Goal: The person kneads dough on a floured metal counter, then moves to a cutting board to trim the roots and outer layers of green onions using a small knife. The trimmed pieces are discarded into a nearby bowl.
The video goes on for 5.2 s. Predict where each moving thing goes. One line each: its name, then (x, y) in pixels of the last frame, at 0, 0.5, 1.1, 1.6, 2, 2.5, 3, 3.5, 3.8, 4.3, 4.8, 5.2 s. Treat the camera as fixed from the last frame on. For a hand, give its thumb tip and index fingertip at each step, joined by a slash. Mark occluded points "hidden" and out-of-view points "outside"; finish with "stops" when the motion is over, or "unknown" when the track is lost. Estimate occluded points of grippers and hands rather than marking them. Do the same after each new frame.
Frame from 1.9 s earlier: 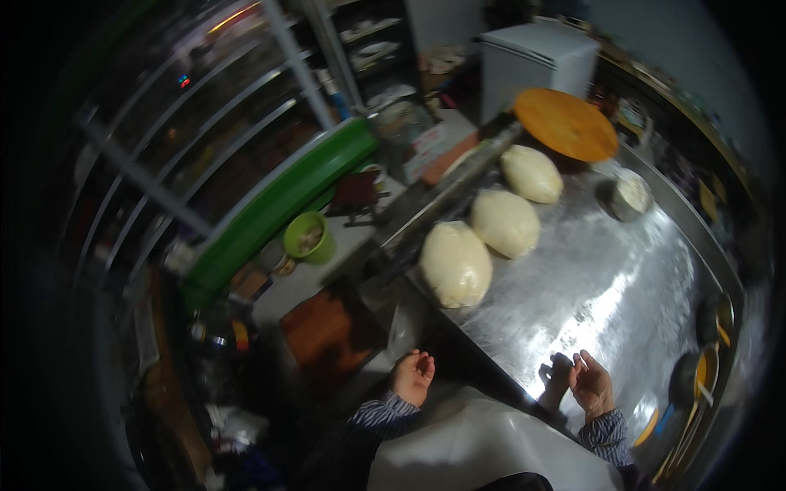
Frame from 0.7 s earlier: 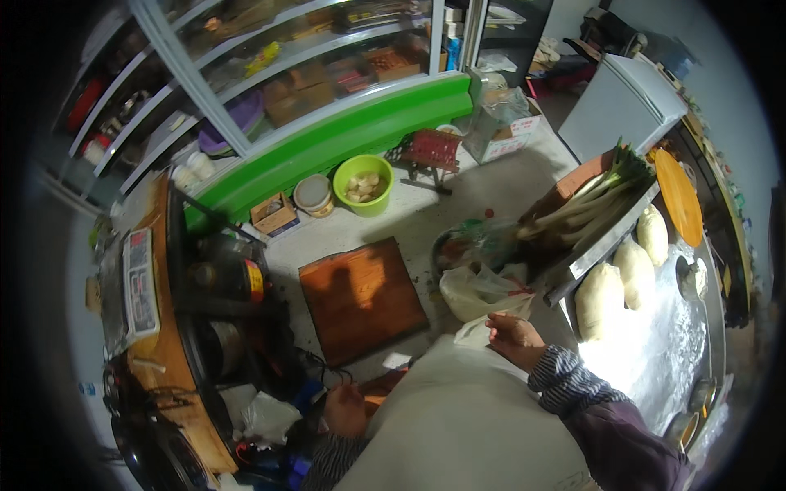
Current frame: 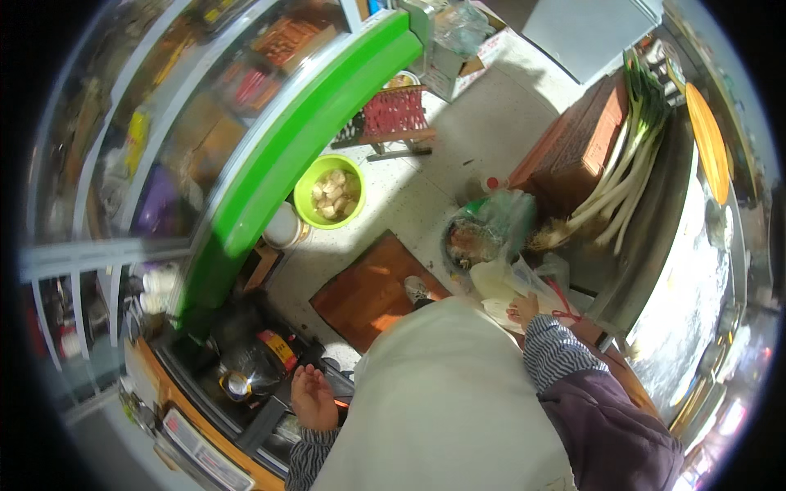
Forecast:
yellow utility knife: hidden hidden hidden hidden hidden (442, 322) (476, 326) (546, 304) (554, 306) (494, 331) (486, 259) (511, 238)
peeled green onion: hidden hidden hidden hidden hidden hidden hidden hidden hidden (619, 147) (614, 147) (601, 149)
left hand: (303, 372)/(301, 366) (309, 279)/(306, 277) (279, 280)/(285, 288) (272, 294)/(270, 290) (291, 290)/(289, 281) (294, 287)/(293, 278) (308, 202)/(306, 191) (450, 134)/(465, 119) (540, 146)/(563, 141) (593, 174)/(603, 179) (583, 175)/(595, 180) (562, 183)/(572, 191)
right hand: (513, 298)/(518, 294) (470, 317)/(473, 310) (443, 301)/(446, 301) (460, 283)/(466, 285) (459, 282)/(467, 283) (432, 325)/(440, 328) (465, 340)/(470, 335) (524, 314)/(528, 305) (537, 304)/(541, 299) (485, 312)/(488, 313) (478, 234)/(480, 237) (511, 220)/(511, 224)

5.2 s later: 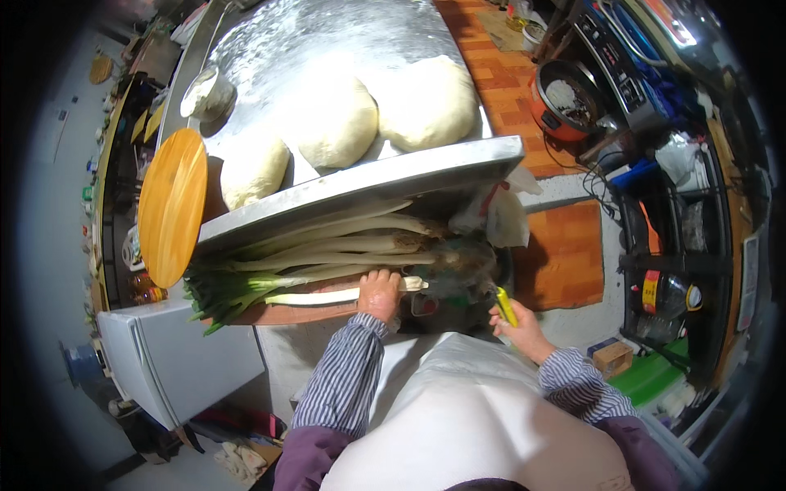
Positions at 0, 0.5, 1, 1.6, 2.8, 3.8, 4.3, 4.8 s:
yellow utility knife: (505, 304) (460, 320) (457, 324) (469, 322) (464, 319) (498, 312) (488, 306) (468, 296)
peeled green onion: (332, 297) (348, 308) (367, 315) (389, 316) (401, 308) (342, 304) (306, 316) (291, 320)
left hand: (399, 294)/(394, 280) (433, 304)/(422, 291) (440, 307)/(433, 292) (455, 308)/(444, 295) (469, 296)/(455, 301) (383, 311)/(388, 286) (325, 312)/(311, 297) (306, 284)/(307, 278)
right hand: (495, 321)/(494, 314) (460, 338)/(467, 330) (454, 339)/(466, 332) (467, 334)/(475, 336) (463, 331)/(466, 329) (493, 326)/(491, 332) (478, 320)/(487, 315) (459, 313)/(466, 310)

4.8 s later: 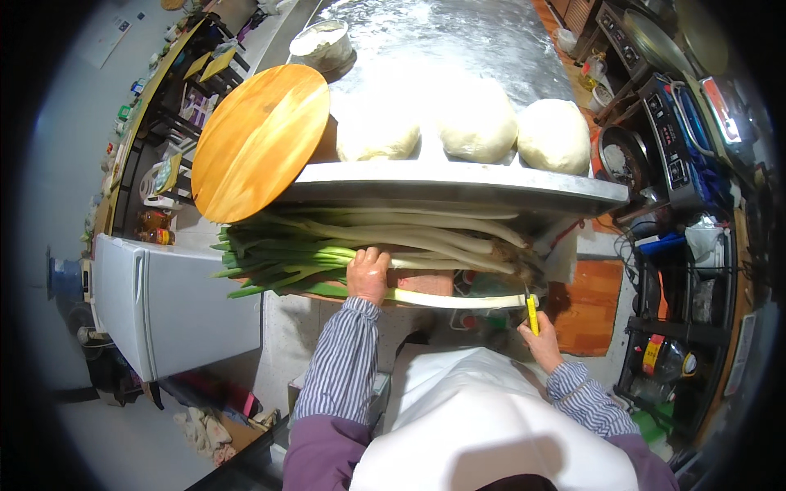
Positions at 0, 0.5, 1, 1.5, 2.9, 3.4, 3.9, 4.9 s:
yellow utility knife: (532, 313) (531, 306) (545, 309) (540, 315) (534, 320) (533, 338) (538, 341) (556, 307)
green onion with loose dry skin: (399, 263) (394, 280) (377, 281) (401, 294) (378, 284) (383, 283) (419, 272) (484, 306)
left hand: (382, 266)/(384, 260) (365, 281)/(370, 271) (357, 282)/(360, 275) (386, 290)/(388, 277) (431, 289)/(433, 277) (480, 285)/(475, 283) (499, 290)/(491, 279) (531, 324)/(529, 311)
right hand: (521, 327)/(526, 326) (516, 318)/(516, 317) (525, 314)/(533, 315) (531, 304)/(530, 306) (524, 311)/(520, 314) (526, 329)/(521, 334) (527, 336)/(524, 340) (542, 308)/(543, 313)

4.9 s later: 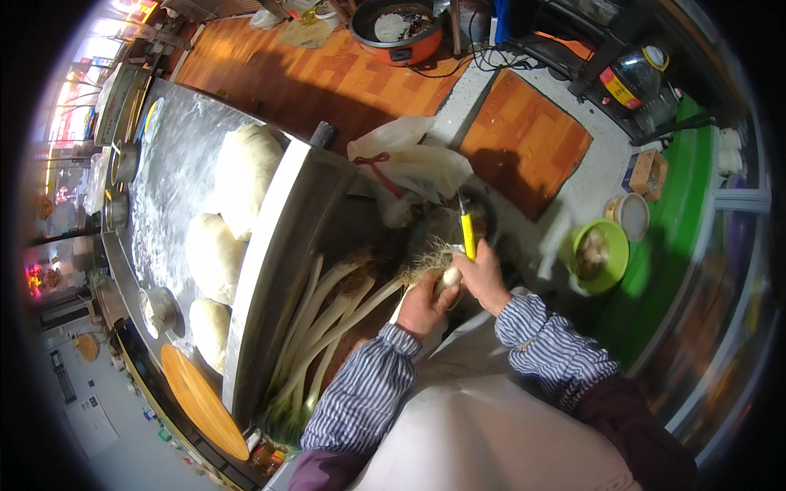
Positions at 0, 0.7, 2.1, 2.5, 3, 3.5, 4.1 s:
yellow utility knife: (467, 233) (515, 259) (472, 285) (505, 281) (490, 235) stops
green onion with loose dry skin: (432, 290) (427, 277) (435, 274) (431, 272) (424, 268) stops
left hand: (454, 290)/(444, 277) (443, 269)/(442, 274) (442, 264)/(449, 280) (439, 261)/(445, 278) (432, 267)/(437, 281) stops
right hand: (455, 253)/(464, 252) (508, 268)/(506, 254) (479, 292)/(478, 275) (507, 288)/(509, 277) (493, 247)/(495, 235) (494, 235)/(494, 225) (498, 244)/(497, 234)

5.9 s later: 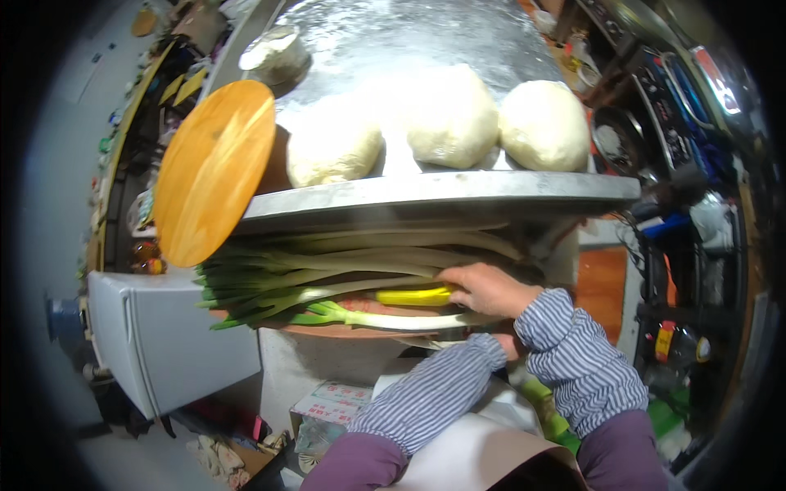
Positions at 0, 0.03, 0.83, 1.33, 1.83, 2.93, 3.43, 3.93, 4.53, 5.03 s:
green onion with loose dry skin: (424, 344) (426, 344) (529, 342) (503, 357) (502, 365) (469, 363) stops
clear plastic bag with green print: (517, 296) (517, 296) (517, 296) (517, 296) (512, 295) (494, 298) (519, 301) (538, 321) (506, 299) (488, 301)
left hand: (542, 333)/(542, 323) (541, 333)/(541, 324) (541, 350)/(531, 324) (518, 360)/(505, 342) (517, 365)/(505, 350) (482, 368)/(475, 343) (482, 367)/(480, 341) (481, 369)/(476, 344) (478, 375)/(470, 352) (477, 369)/(471, 355)
right hand: (454, 299)/(447, 282) (464, 294)/(457, 277) (539, 305)/(539, 302) (540, 293)/(541, 290) (525, 302)/(523, 294) (500, 319)/(500, 311) (537, 321)/(533, 316) (547, 351)/(544, 341) (500, 340)/(501, 327) (486, 326)/(486, 323)

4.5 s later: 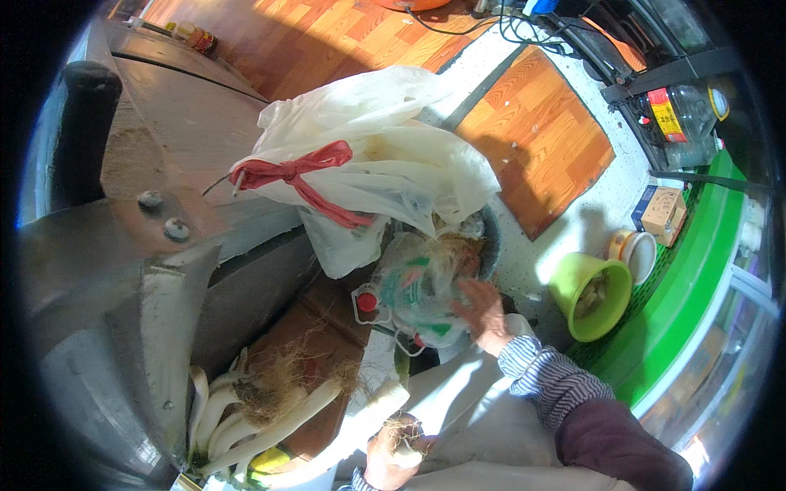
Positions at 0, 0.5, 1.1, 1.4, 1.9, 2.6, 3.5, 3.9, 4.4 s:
green onion with loose dry skin: (407, 457) (403, 454) (415, 447) (429, 452) (446, 451) hidden hidden hidden hidden
clear plastic bag with green print: (418, 288) (417, 276) (420, 270) (420, 270) (420, 270) hidden hidden hidden hidden
left hand: (431, 455)/(413, 415) (425, 448)/(413, 425) (446, 444)/(427, 425) (460, 452)/(435, 436) (471, 458)/(447, 428) unknown
right hand: (468, 312)/(455, 297) (449, 286)/(448, 279) (468, 288)/(467, 277) (482, 381)/(470, 367) (387, 453)/(381, 452) (385, 450)/(375, 444) unknown

